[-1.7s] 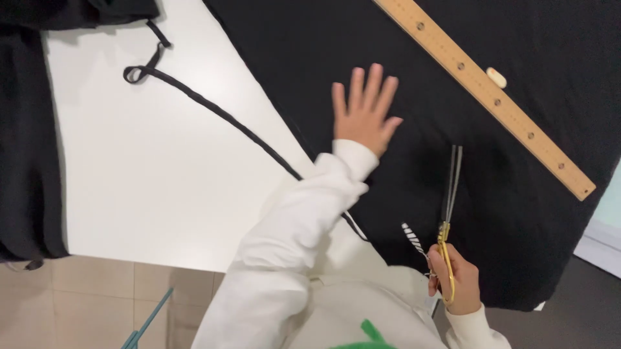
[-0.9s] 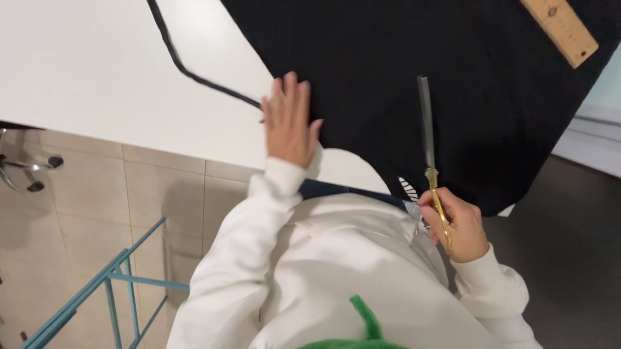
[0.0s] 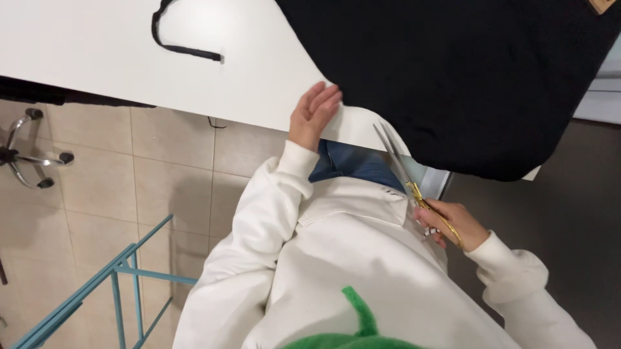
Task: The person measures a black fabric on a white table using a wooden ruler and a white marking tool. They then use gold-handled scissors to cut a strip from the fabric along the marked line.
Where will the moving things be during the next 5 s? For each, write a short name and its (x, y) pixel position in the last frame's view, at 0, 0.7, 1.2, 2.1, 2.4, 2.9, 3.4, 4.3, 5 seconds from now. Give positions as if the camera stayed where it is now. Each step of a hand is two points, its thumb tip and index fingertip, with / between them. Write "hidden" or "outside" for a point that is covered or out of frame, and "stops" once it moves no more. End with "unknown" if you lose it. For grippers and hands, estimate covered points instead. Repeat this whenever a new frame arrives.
gold-handled scissors: (412, 187) (391, 169) (360, 143) (347, 125) (347, 124) (339, 109) (335, 106) (320, 78) (311, 61)
thin black fabric strip: hidden hidden (330, 105) (329, 101) (326, 99) (327, 96) (324, 97) (325, 94) (324, 91)
left hand: (328, 102)/(324, 82) (335, 105)/(338, 108) (330, 110)/(334, 112) (332, 114)/(336, 115) (332, 115)/(336, 115) (331, 119)/(336, 118) (330, 121)/(334, 121) (333, 128)/(336, 130) (336, 138)/(340, 136)
right hand: (420, 210)/(416, 218) (396, 193)/(400, 199) (359, 167)/(369, 175) (347, 146)/(356, 162) (348, 149)/(362, 165) (341, 130)/(345, 144) (338, 124)/(348, 144) (323, 93)/(334, 119) (312, 75)/(326, 102)

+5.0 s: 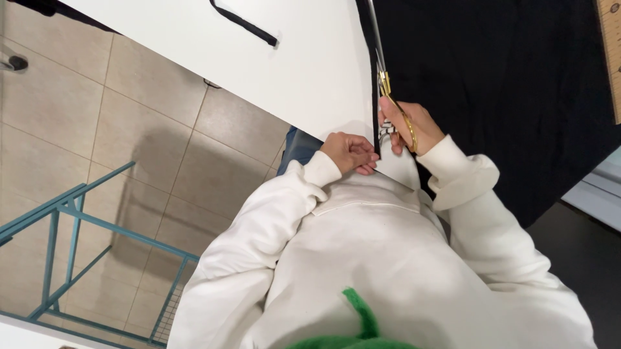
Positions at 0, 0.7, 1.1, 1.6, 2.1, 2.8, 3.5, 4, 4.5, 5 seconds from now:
gold-handled scissors: (384, 81) (382, 61) (379, 59) (381, 42) (381, 24) (399, 112) (410, 137) (410, 98) (410, 84) (411, 59)
thin black fabric strip: (375, 107) (374, 107) (375, 110) (375, 107) (376, 106) (337, 53) (355, 36) (395, 53) stops
left hand: (372, 157)/(375, 156) (376, 161)/(375, 162) (377, 163)/(376, 165) (378, 167)/(376, 168) (379, 172)/(378, 173) (283, 99)/(284, 102) (360, 44)/(354, 39) (390, 64)/(387, 58) (396, 62)/(393, 56) (396, 63)/(394, 58)
right hand: (383, 97)/(382, 124) (381, 76)/(381, 108) (374, 79)/(384, 107) (375, 58)/(381, 88) (379, 39)/(379, 76) (404, 135)/(406, 152) (411, 161)/(413, 169) (410, 121)/(408, 132) (409, 108)/(409, 122) (415, 76)/(406, 101)

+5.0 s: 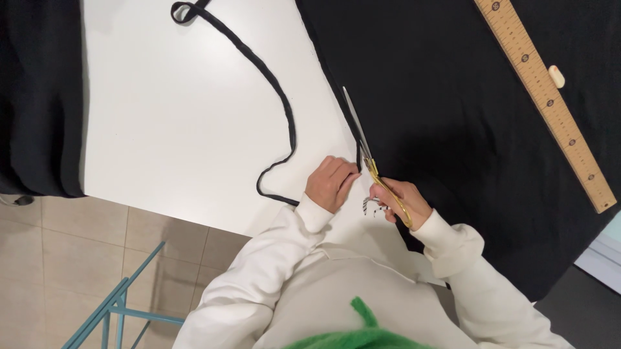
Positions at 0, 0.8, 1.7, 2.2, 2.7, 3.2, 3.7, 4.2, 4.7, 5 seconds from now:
gold-handled scissors: (372, 167) (365, 148) (360, 125) (355, 109) (350, 88) (345, 69) (358, 81) (419, 162) (423, 184) (436, 202)
thin black fabric strip: (359, 167) (352, 155) (352, 159) (352, 163) (351, 164) (351, 166) (323, 112) (375, 185) stops
left hand: (358, 175)/(355, 171) (355, 179)/(353, 175) (357, 192)/(358, 188) (358, 196)/(359, 192) (358, 196)/(359, 192) (359, 201)/(360, 199) (330, 162)/(328, 158) (300, 99)/(291, 58) outside outside
right hand: (376, 185)/(373, 200) (366, 168)/(370, 189) (361, 143)/(365, 167) (355, 129)/(363, 152) (350, 108)/(359, 135) (346, 86)/(353, 116) (362, 98)/(371, 128) (415, 191)/(416, 177) (413, 211)/(416, 205) (421, 232)/(427, 218)

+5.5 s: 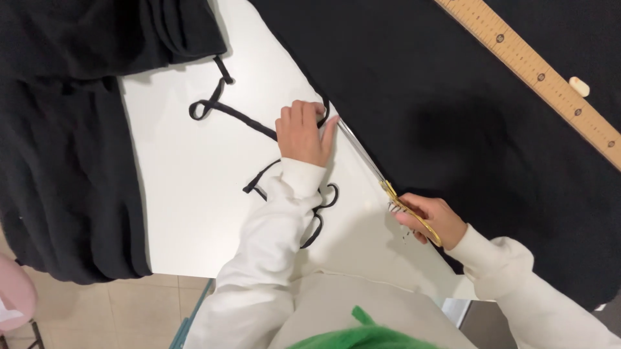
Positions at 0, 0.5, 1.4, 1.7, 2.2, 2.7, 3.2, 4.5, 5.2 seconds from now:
gold-handled scissors: (388, 188) (359, 143) (347, 124) (338, 114) (335, 104) (326, 87) (320, 75) (301, 49) (286, 30)
thin black fabric strip: (324, 114) (300, 98) (276, 87) (273, 86) (273, 87) (275, 88) (274, 91) (287, 100) (291, 107)
left hand: (337, 118)/(322, 110) (325, 119)/(319, 120) (321, 117)/(315, 117) (320, 118)/(315, 118) (323, 122)/(318, 120) (325, 124)/(320, 122) (325, 127)/(320, 124) (332, 136)/(328, 136) (335, 144)/(332, 142)
right hand: (396, 218)/(395, 216) (362, 168)/(366, 174) (350, 146)/(361, 161) (341, 134)/(351, 153) (340, 125)/(351, 143) (332, 108)/(346, 128) (327, 94)/(345, 116) (305, 65)/(324, 94) (287, 45)/(315, 77)

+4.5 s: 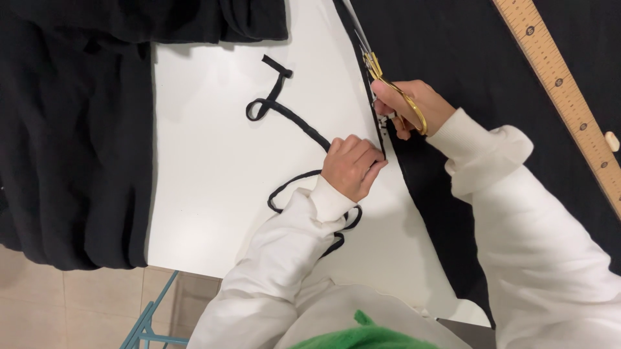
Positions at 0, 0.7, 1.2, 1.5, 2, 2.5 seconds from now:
gold-handled scissors: (373, 64) (361, 40) (351, 25) (344, 17) (337, 5) (335, 3)
thin black fabric strip: (383, 150) (383, 154) (384, 159) (383, 161) (383, 163) (392, 179)
left hand: (382, 163)/(378, 163) (382, 171)/(379, 168) (385, 176)/(380, 173) (384, 180)/(379, 176) stops
right hand: (375, 86)/(383, 117) (363, 61)/(376, 95) (355, 45)/(368, 83) (345, 37)/(364, 77) (337, 22)/(358, 64) (328, 24)/(350, 58)

